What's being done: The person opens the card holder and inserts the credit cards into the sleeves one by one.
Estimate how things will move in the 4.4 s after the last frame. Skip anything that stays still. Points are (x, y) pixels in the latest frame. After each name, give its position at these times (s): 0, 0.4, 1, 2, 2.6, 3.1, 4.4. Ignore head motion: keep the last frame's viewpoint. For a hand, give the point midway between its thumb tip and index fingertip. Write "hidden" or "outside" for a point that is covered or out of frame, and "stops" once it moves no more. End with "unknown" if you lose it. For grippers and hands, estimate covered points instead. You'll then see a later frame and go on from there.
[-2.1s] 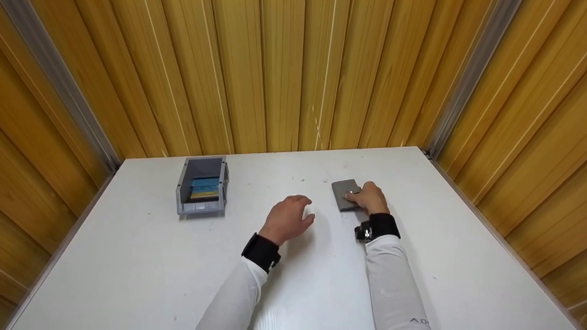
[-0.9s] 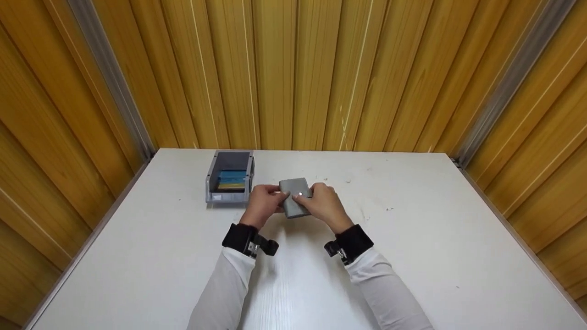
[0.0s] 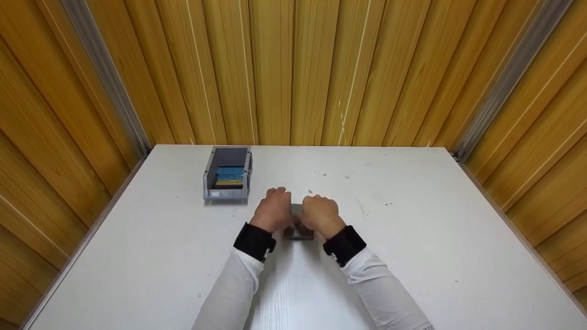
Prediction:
grey card holder: (298, 223) (299, 234) (305, 236) (304, 213) (301, 212) (300, 216) (300, 216)
left hand: (296, 215) (306, 233) (313, 232) (308, 220) (281, 206) (277, 218) (278, 221)
right hand: (309, 218) (309, 225) (315, 223) (323, 221) (336, 216) (343, 222) (346, 222)

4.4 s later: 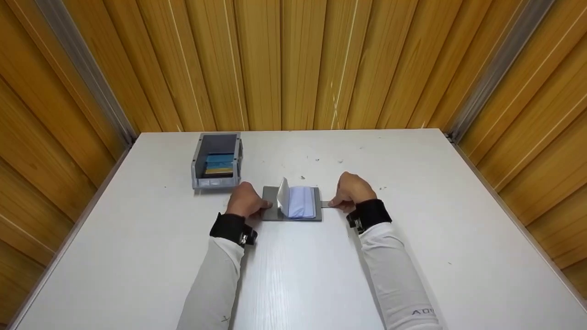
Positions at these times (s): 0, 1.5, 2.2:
right hand: (340, 208) (331, 183) unknown

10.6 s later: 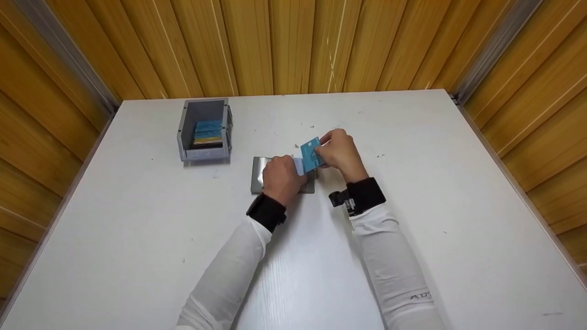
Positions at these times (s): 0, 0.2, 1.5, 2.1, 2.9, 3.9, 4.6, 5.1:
teal credit card: (312, 154) (312, 155) (309, 157) (311, 155) (311, 156) (290, 154) (290, 167) (285, 173)
left hand: (302, 176) (297, 175) (281, 177) (297, 179) (300, 179) (264, 174) stops
right hand: (325, 149) (325, 150) (321, 151) (323, 149) (323, 150) (303, 150) (303, 159) (294, 166)

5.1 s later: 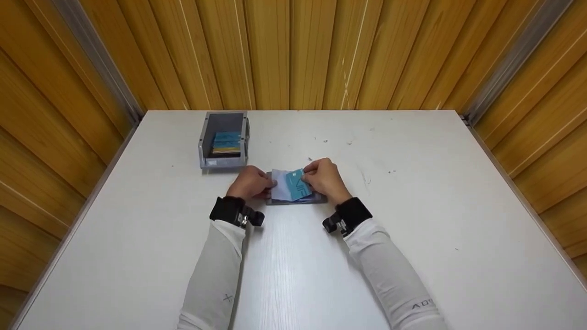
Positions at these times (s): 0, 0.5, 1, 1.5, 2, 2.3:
teal credit card: (298, 184) (292, 183) (283, 184) (282, 184) (282, 185) hidden
right hand: (308, 178) (305, 179) (298, 183) stops

